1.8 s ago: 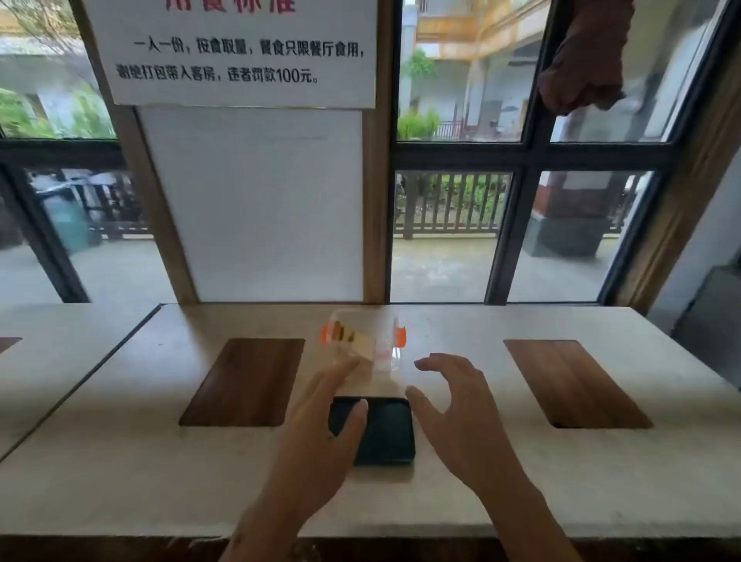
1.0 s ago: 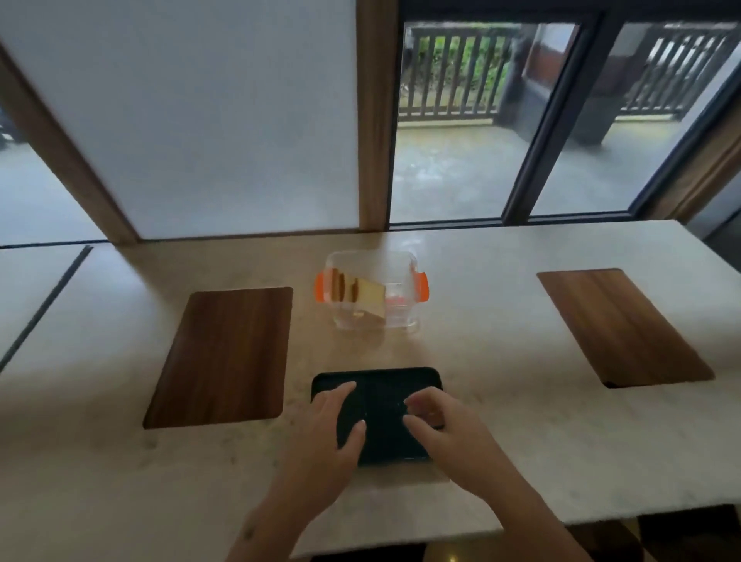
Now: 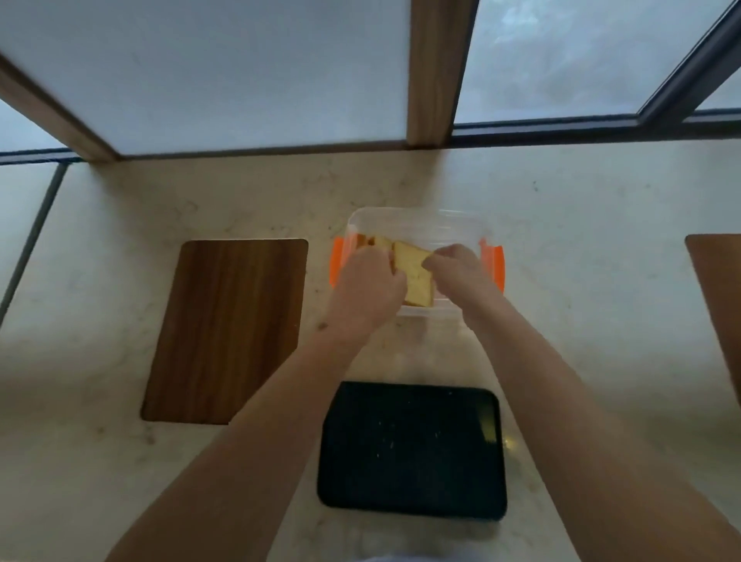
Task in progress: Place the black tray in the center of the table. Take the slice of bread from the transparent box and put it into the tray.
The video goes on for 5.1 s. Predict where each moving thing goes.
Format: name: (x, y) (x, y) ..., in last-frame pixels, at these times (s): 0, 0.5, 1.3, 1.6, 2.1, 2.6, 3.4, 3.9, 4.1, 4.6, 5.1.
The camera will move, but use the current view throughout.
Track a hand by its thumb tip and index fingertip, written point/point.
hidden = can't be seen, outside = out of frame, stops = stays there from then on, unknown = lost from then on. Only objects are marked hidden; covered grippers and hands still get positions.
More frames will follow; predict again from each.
slice of bread: (415, 275) (418, 277) (403, 284) (372, 396) (350, 446) (344, 447) (351, 467) stops
slice of bread: (403, 285) (403, 285) (403, 285) (403, 285) (403, 285) (403, 285) (403, 285) (403, 285) (416, 288) (418, 271) (398, 366)
left hand: (398, 269)/(398, 277) (394, 267)/(399, 268) (383, 294)/(370, 270) (349, 409)/(344, 384) (324, 462)/(324, 441) (316, 460)/(320, 451) (325, 461)/(327, 450) (400, 272)/(404, 271) (410, 271)/(406, 272) (414, 256)/(402, 264) (378, 351)/(380, 337)
right hand: (428, 266)/(426, 260) (425, 273)/(426, 269) (426, 283)/(438, 263) (380, 409)/(397, 366) (353, 466)/(371, 428) (353, 455)/(365, 428) (368, 467)/(375, 445) (419, 264)/(415, 262) (421, 272)/(416, 276) (421, 258)/(426, 257) (406, 361)/(420, 341)

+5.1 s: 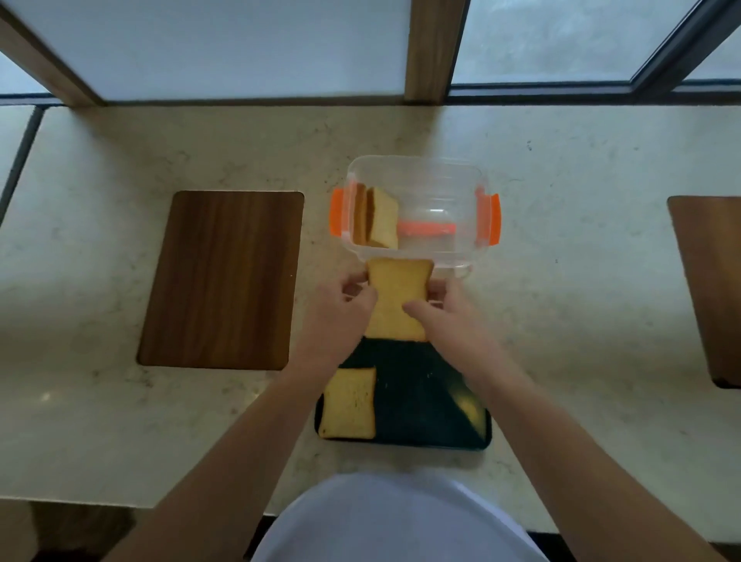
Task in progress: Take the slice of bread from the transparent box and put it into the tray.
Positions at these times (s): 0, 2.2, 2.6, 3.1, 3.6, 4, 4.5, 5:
slice of bread: (397, 300) (403, 408) stops
slice of bread: (383, 218) (387, 196) (395, 186) (460, 398) (465, 405) (459, 401) (456, 408) (456, 408)
slice of bread: (362, 214) (362, 214) (362, 214) (362, 214) (362, 214) (362, 214) (362, 214) (402, 235)
left hand: (378, 285)/(379, 275) (401, 216)/(386, 202) (407, 207)/(388, 189) (469, 444)/(456, 388) (471, 445)/(457, 396) (459, 431)/(439, 396) (420, 327)/(435, 326) (408, 207)/(411, 211)
right hand: (405, 295)/(418, 280) (398, 225)/(391, 223) (415, 186)/(405, 194) (473, 402)/(478, 392) (480, 414)/(485, 400) (474, 413)/(480, 413) (480, 334)/(472, 347) (409, 212)/(407, 218)

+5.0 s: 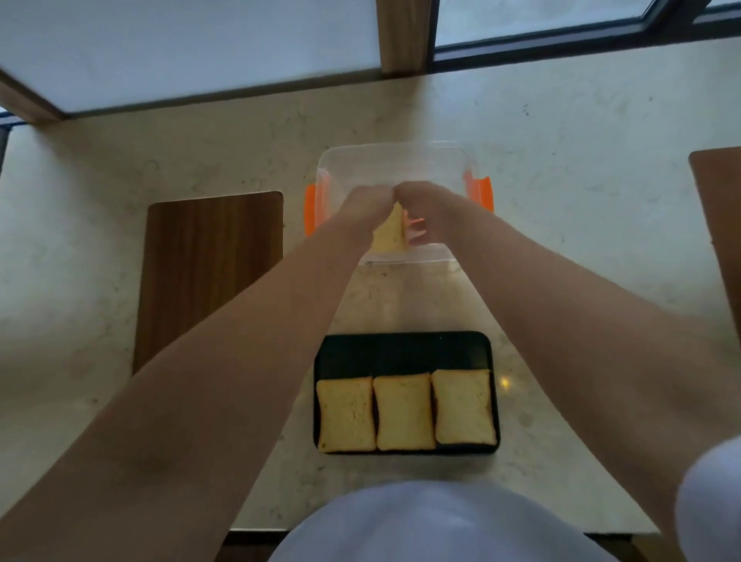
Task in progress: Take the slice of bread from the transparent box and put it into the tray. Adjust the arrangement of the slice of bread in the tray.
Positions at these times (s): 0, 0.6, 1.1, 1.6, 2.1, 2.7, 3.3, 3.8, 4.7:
slice of bread: (388, 229) (384, 223) (383, 213) (394, 391) (398, 378) (397, 374) (397, 374) (414, 375) (449, 392)
left hand: (388, 201)/(392, 204) (391, 211)/(377, 215) (394, 226)/(338, 174) (381, 394)/(378, 386) (372, 369)/(368, 350) (326, 426)/(331, 394) (352, 410)/(352, 385) (399, 394)/(384, 362) (337, 399)/(336, 366)
right hand: (391, 206)/(390, 212) (393, 209)/(396, 222) (406, 201)/(407, 209) (405, 379)/(411, 382) (416, 366)/(433, 380) (367, 418)/(361, 395) (412, 392)/(430, 358) (427, 381)/(442, 367) (381, 400)/(380, 366)

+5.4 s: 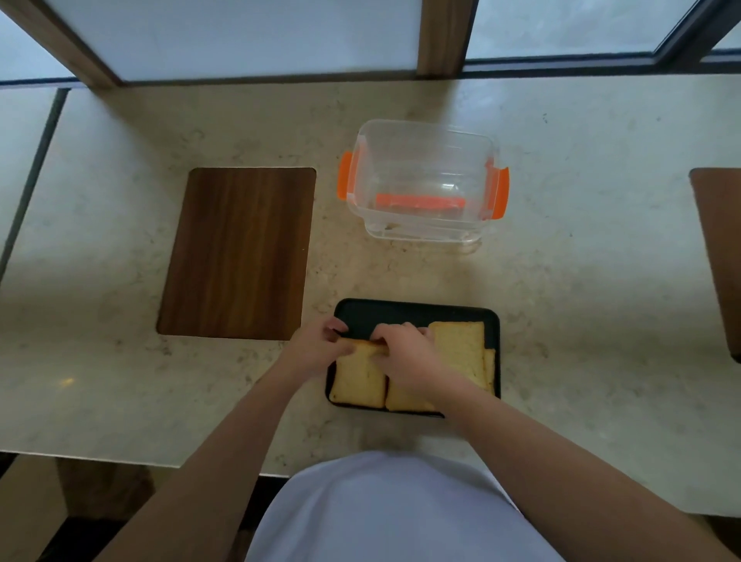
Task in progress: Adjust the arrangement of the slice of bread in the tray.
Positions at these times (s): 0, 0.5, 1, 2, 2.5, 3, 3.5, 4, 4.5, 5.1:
slice of bread: (359, 374) (357, 347) (355, 343) (346, 343) (350, 340) (359, 329) (362, 321) (366, 321) stops
slice of bread: (408, 392) (408, 392) (408, 392) (408, 392) (408, 392) (408, 392) (408, 392) (410, 383) (372, 376) (366, 383)
left hand: (355, 345)/(349, 328) (343, 342)/(337, 338) (343, 330)/(343, 320) (335, 329)/(336, 316) (331, 329)/(339, 312) (343, 314)/(356, 294) (343, 322)/(334, 301) (343, 322)/(337, 298) (336, 328)/(326, 307) (336, 386)/(337, 395)
right hand: (377, 350)/(369, 335) (375, 324)/(374, 309) (387, 326)/(388, 324) (383, 339)/(379, 332) (383, 345)/(384, 332) (391, 343)/(398, 326) (384, 338)/(393, 330) (395, 354)/(403, 345) (387, 356)/(398, 358) (391, 375)/(401, 368)

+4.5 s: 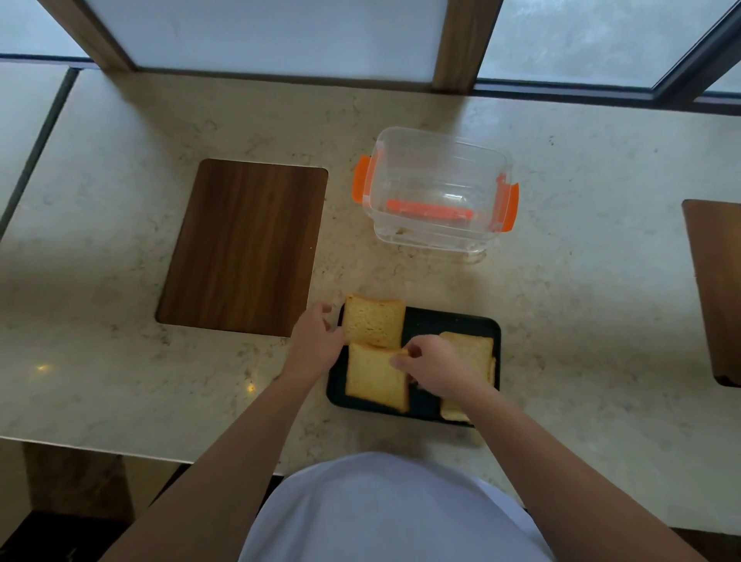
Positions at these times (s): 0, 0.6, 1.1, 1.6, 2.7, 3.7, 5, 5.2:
slice of bread: (457, 410) (457, 410) (457, 410) (457, 410) (457, 410) (457, 410) (530, 469) (518, 459)
left hand: (341, 328)/(331, 306) (338, 385)/(339, 394) (354, 342)/(343, 316) (355, 336)/(345, 311) (432, 371)/(430, 348) (431, 373)/(414, 352) (431, 391)/(424, 383) (432, 392)/(425, 386)
right hand: (392, 358)/(401, 361) (394, 377)/(402, 371) (392, 339)/(400, 327) (393, 341)/(403, 328) (484, 362)/(493, 349) (480, 374)/(494, 351) (481, 421)/(478, 421) (476, 422)/(478, 417)

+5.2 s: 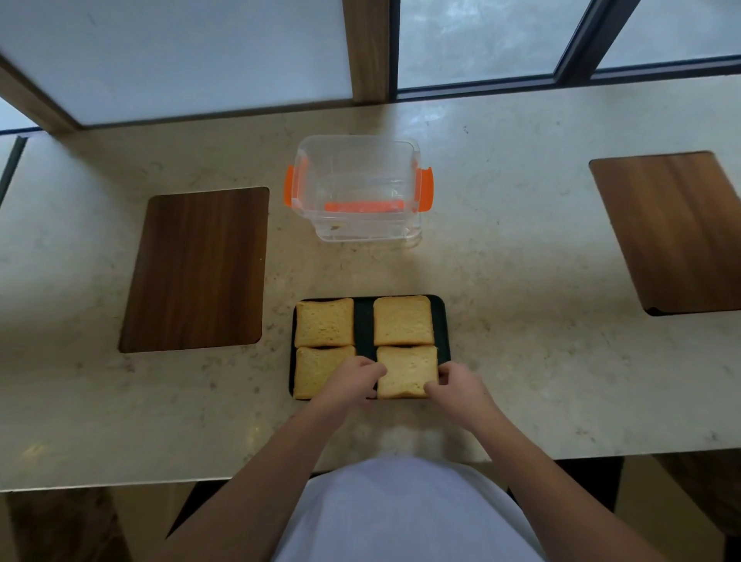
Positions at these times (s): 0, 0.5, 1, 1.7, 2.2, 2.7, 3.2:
left hand: (382, 366)/(379, 364) (386, 378)/(379, 361) (397, 354)/(386, 351) (406, 352)/(385, 328) (329, 335)/(325, 318) (310, 360)/(308, 337) (387, 354)/(380, 330)
right hand: (429, 387)/(432, 383) (431, 383)/(436, 377) (424, 352)/(427, 344) (433, 352)/(442, 337) (396, 344)/(405, 315) (340, 354)/(345, 351) (451, 360)/(458, 340)

